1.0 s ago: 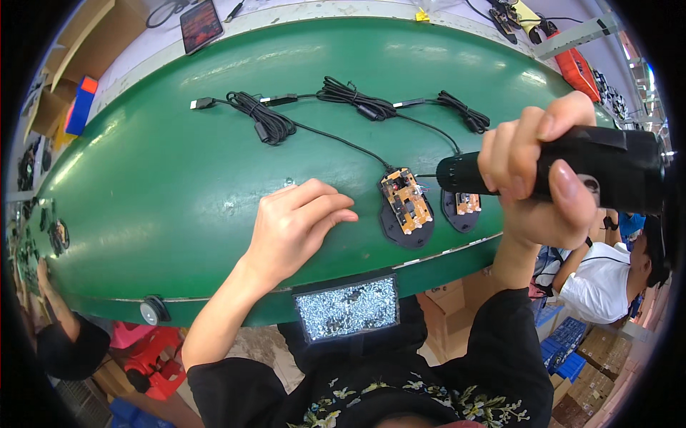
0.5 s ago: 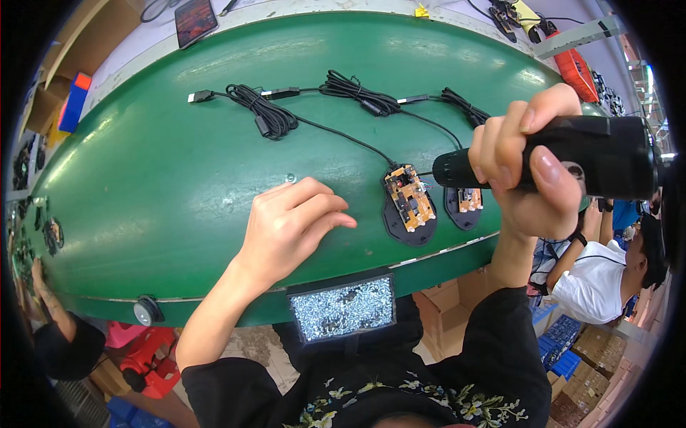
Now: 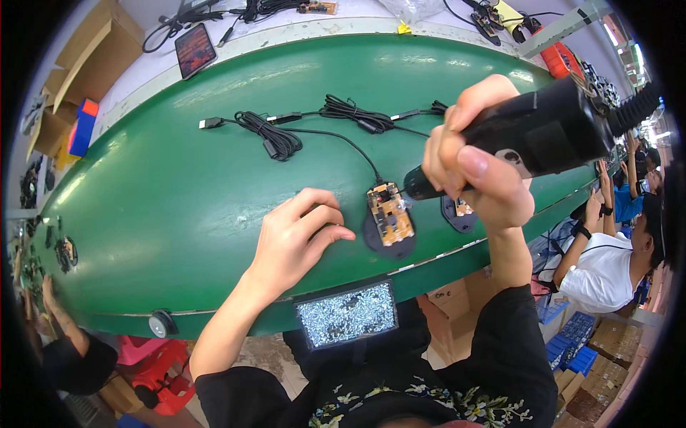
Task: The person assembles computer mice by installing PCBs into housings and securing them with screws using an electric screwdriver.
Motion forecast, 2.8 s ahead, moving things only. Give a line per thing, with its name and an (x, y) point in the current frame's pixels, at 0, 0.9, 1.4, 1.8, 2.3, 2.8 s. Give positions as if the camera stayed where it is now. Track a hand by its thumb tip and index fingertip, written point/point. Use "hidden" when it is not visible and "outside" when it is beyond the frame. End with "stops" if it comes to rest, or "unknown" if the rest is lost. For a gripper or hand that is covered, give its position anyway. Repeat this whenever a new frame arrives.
black electric screwdriver: (514, 137) (494, 233) (474, 243) (520, 214) (507, 187) (506, 183)
left hand: (352, 236)/(336, 223) (359, 235)/(351, 226) (365, 246)/(354, 234) (377, 278)/(376, 240) (368, 315)/(376, 298) (379, 307)/(375, 299)
right hand: (456, 151)/(456, 113) (523, 291)/(514, 171) (476, 321)/(477, 204) (547, 246)/(542, 173) (506, 195)/(498, 150) (500, 192)/(489, 140)

